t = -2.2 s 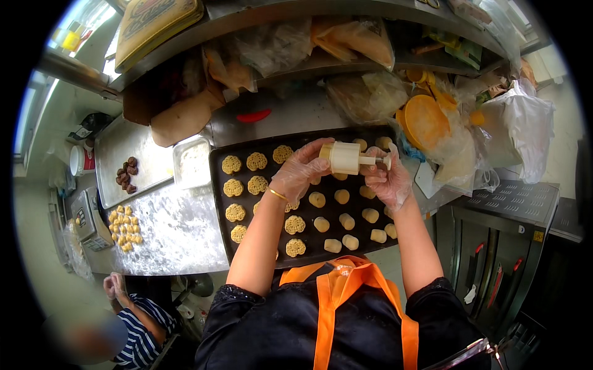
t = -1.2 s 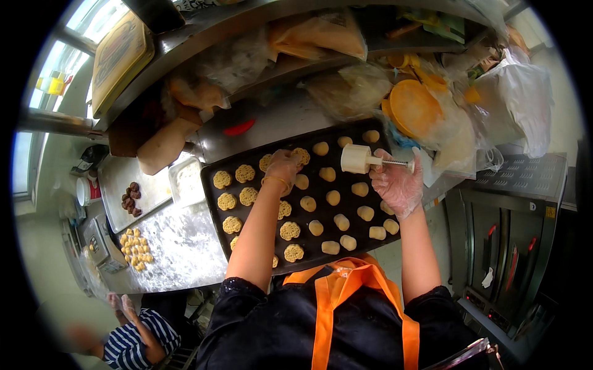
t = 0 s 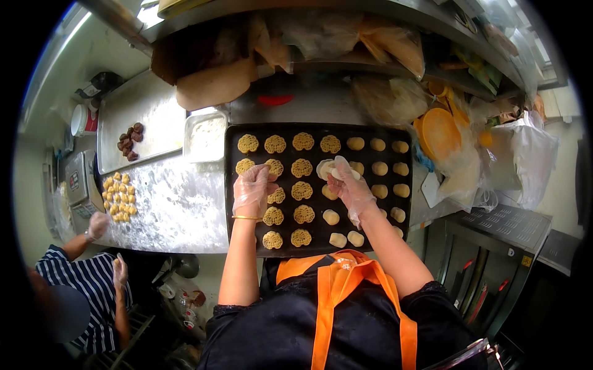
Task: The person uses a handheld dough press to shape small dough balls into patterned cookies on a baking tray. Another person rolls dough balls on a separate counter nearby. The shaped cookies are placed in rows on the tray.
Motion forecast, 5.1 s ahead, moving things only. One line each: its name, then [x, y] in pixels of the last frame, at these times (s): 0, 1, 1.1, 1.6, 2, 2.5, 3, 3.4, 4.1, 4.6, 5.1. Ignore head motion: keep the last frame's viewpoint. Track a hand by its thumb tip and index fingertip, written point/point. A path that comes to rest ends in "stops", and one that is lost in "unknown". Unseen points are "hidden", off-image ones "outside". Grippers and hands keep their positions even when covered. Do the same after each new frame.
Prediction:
white plunger dough press: [332, 170] [338, 167] hidden hidden hidden hidden [341, 164] [337, 164] [355, 172] [388, 174] [386, 190]
left hand: [266, 168]/[270, 167] [337, 174]/[328, 157] [336, 171]/[328, 154] [331, 173]/[327, 157] [332, 167]/[326, 145] [335, 175]/[327, 151] [339, 169]/[330, 157] [332, 178]/[327, 151] [341, 177]/[341, 157] [330, 165]/[329, 157] [330, 162]/[324, 161]
right hand: [339, 160]/[332, 165] [328, 139]/[340, 149] [315, 144]/[325, 145] [328, 159]/[316, 141] [330, 151]/[319, 127] [332, 159]/[319, 137] [335, 142]/[342, 154] [335, 158]/[334, 159] [397, 164]/[376, 166] [440, 173]/[403, 169] [434, 197]/[399, 186]

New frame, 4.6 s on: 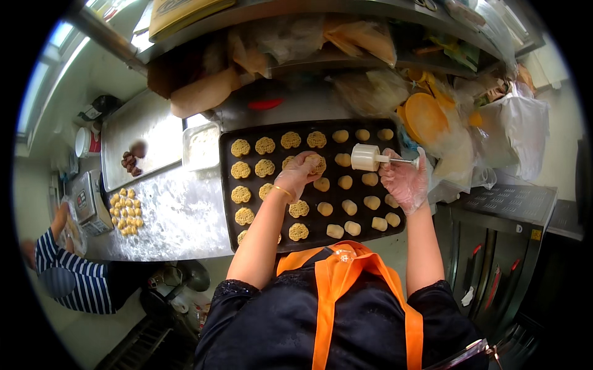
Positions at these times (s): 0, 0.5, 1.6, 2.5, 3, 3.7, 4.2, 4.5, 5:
white plunger dough press: [372, 158] [374, 176] [324, 184] [325, 182] hidden hidden hidden [334, 178] [328, 180]
left hand: [317, 159]/[318, 153] [319, 158]/[314, 158] [259, 182]/[262, 181] [329, 187]/[325, 174] [327, 186]/[318, 171] [324, 188]/[319, 167] [326, 190]/[321, 169] [326, 183]/[320, 166] [326, 190]/[318, 168]
right hand: [423, 150]/[386, 152] [423, 176]/[387, 171] [337, 174]/[327, 177] [313, 167]/[324, 172] [316, 176]/[313, 165] [326, 169]/[316, 152] [323, 173]/[313, 154] [310, 146]/[325, 164] [328, 172]/[328, 174]

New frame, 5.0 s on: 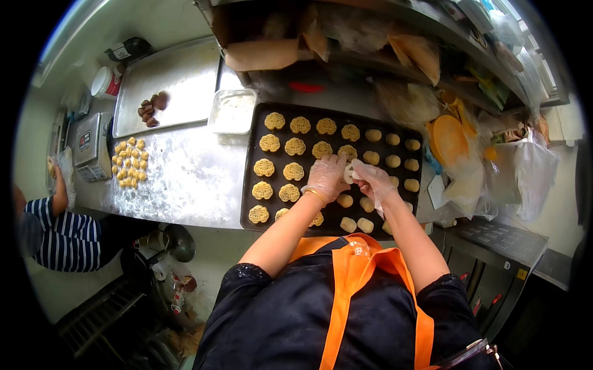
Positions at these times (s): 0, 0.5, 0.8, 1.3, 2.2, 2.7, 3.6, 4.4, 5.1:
white plunger dough press: [352, 173] [370, 201] [355, 203] [343, 196] hidden hidden hidden [347, 196] [368, 205]
left hand: [347, 183]/[345, 159] [312, 179]/[312, 159] [302, 182]/[302, 168] [310, 185]/[313, 172] [348, 200]/[344, 188] [346, 203]/[345, 195] [345, 204]/[345, 190] [346, 206]/[347, 177] [358, 217]/[360, 191]
right hand: [356, 165]/[353, 168] [395, 188]/[380, 195] [376, 193]/[364, 200] [345, 192]/[342, 192] [342, 181]/[347, 178] [345, 190]/[343, 180] [339, 184]/[347, 184] [353, 191]/[347, 192] [404, 198]/[387, 200]

